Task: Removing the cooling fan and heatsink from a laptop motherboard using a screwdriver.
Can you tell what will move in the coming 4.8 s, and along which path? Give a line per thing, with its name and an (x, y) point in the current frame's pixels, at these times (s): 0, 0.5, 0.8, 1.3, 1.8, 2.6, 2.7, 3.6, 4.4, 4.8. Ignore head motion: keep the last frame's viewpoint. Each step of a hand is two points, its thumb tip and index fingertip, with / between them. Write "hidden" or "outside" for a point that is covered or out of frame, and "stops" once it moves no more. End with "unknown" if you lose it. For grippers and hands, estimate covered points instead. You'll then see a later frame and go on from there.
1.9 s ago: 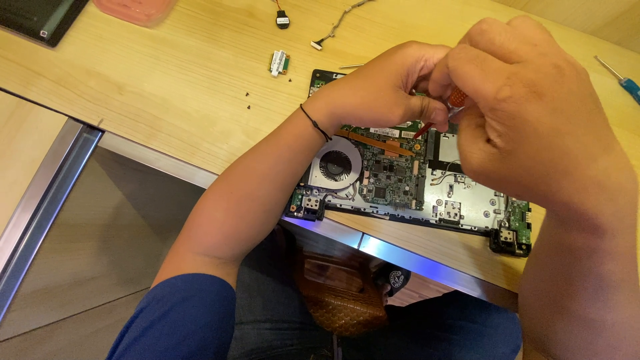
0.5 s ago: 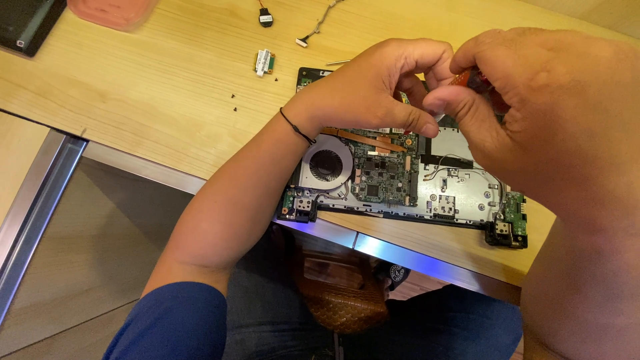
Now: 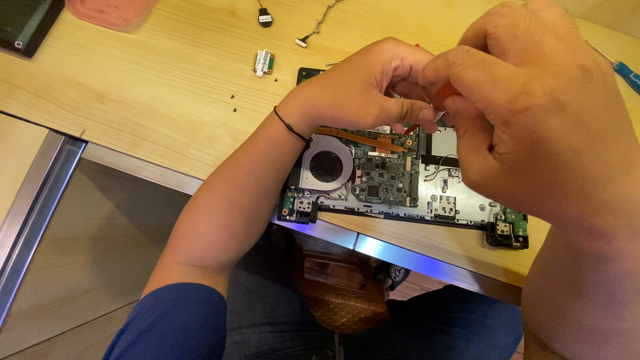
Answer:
red screwdriver: (442, 103) (441, 118) (453, 100) (443, 104) (439, 98) (436, 114) (442, 104) (437, 120) (429, 116) (434, 117)
left hand: (441, 124)/(441, 112) (440, 138)/(446, 113) (438, 140)/(432, 124) (446, 145)/(434, 137) (441, 142)/(425, 134) (441, 143)/(435, 134) (440, 133)/(436, 133) (431, 155)/(433, 147) (435, 157)/(426, 139) (440, 153)/(428, 132)
right hand: (470, 89)/(435, 86) (420, 73)/(449, 66) (426, 96)/(411, 69) (443, 111)/(424, 91) (434, 105)/(425, 93) (429, 122)/(420, 106) (416, 97)/(435, 97) (448, 113)/(432, 86) (435, 100)/(415, 111) (475, 93)/(426, 94)

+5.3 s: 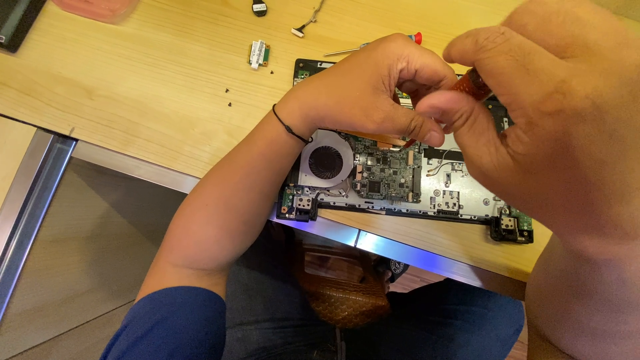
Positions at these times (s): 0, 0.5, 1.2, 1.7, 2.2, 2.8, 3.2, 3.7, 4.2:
red screwdriver: (460, 91) (451, 94) (448, 92) (440, 108) (403, 112) (402, 111) stops
left hand: (447, 148)/(424, 123) (443, 145)/(431, 126) (443, 153)/(418, 129) (445, 147)/(447, 134) (397, 145)/(418, 152) (396, 142)/(416, 151) (398, 142)/(418, 150) (400, 147)/(407, 150) (405, 154)/(410, 150)
right hand: (413, 89)/(452, 65) (440, 71)/(444, 81) (409, 98)/(442, 74) (491, 92)/(433, 83) (415, 71)/(388, 96) (423, 70)/(390, 92) (415, 79)/(386, 86) (418, 124)/(360, 126) (438, 85)/(386, 92)

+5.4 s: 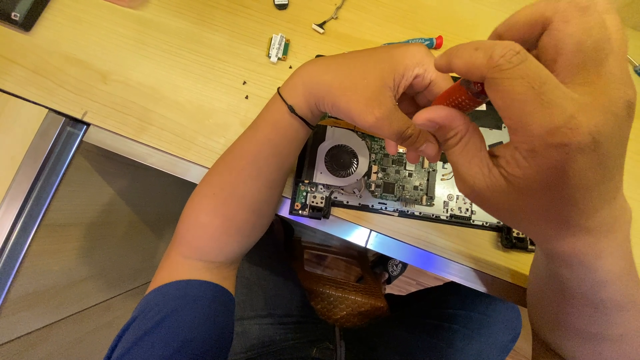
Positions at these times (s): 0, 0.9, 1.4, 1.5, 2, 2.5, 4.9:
red screwdriver: (448, 102) (483, 113) (444, 96) (427, 116) (435, 117) (449, 102) hidden
left hand: (430, 156)/(435, 151) (438, 155)/(441, 145) (433, 145)/(435, 141) (434, 150)/(441, 138) (433, 146)/(431, 136) (432, 152)/(433, 140) (338, 206)/(343, 163)
right hand: (415, 108)/(439, 69) (429, 95)/(461, 95) (421, 83)/(440, 68) (473, 106)/(414, 93) (441, 106)/(406, 91) (416, 93)/(449, 75) unknown

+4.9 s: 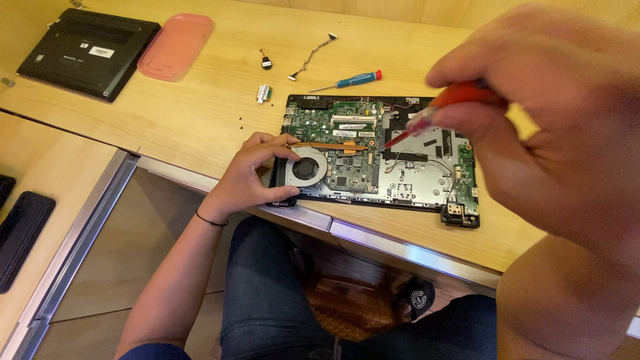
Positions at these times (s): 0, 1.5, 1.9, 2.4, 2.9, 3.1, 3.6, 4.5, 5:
red screwdriver: hidden (364, 121) hidden hidden hidden hidden (389, 94) (506, 86) (496, 87)
left hand: (298, 193)/(298, 160) (299, 161)/(305, 139) (344, 133)/(348, 120) (358, 132)/(348, 128) (352, 131)/(346, 134) (359, 137)/(367, 119) (352, 106)/(357, 94) (353, 159)/(361, 141) (349, 154)/(360, 143)

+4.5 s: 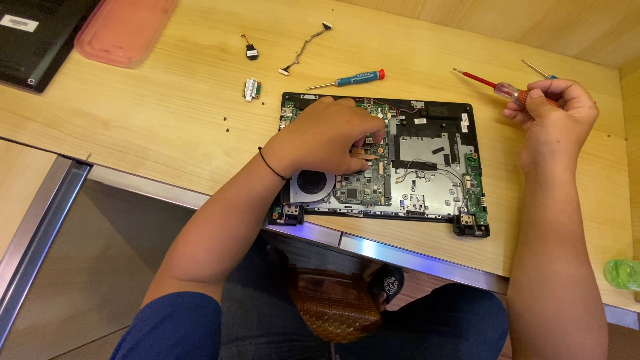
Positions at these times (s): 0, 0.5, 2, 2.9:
red screwdriver: (507, 91) (494, 90) stops
cooling fan with copper heatsink: (313, 181) (313, 180) (309, 169) (128, 114)
left hand: (363, 166)/(372, 146) (359, 161)/(371, 148) (358, 135)/(364, 128) (85, 75)/(72, 69)
right hand: (532, 91)/(533, 90) (508, 99)/(510, 90) (500, 103)/(506, 92) (497, 102)/(504, 91)

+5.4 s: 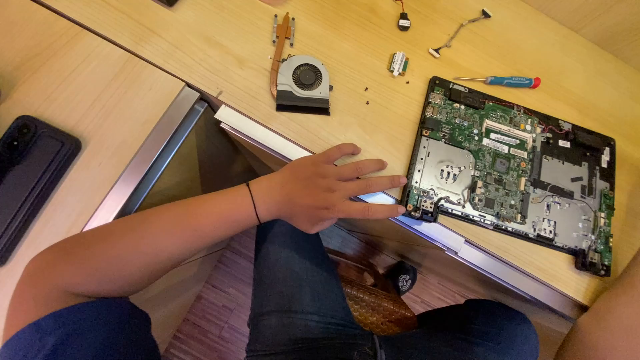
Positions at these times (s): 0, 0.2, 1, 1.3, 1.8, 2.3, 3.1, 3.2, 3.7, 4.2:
red screwdriver: hidden outside (484, 151) (483, 151) (482, 164) (490, 161) (463, 180) (461, 178) (452, 160) (464, 145)
left hand: (335, 203)/(400, 214) (348, 208)/(404, 219) (353, 209)/(403, 210) (353, 209)/(403, 210) (349, 208)/(402, 209) (348, 202)/(400, 212) (350, 202)/(405, 216) (352, 205)/(408, 218) (364, 206)/(417, 192) (444, 166)/(454, 161)

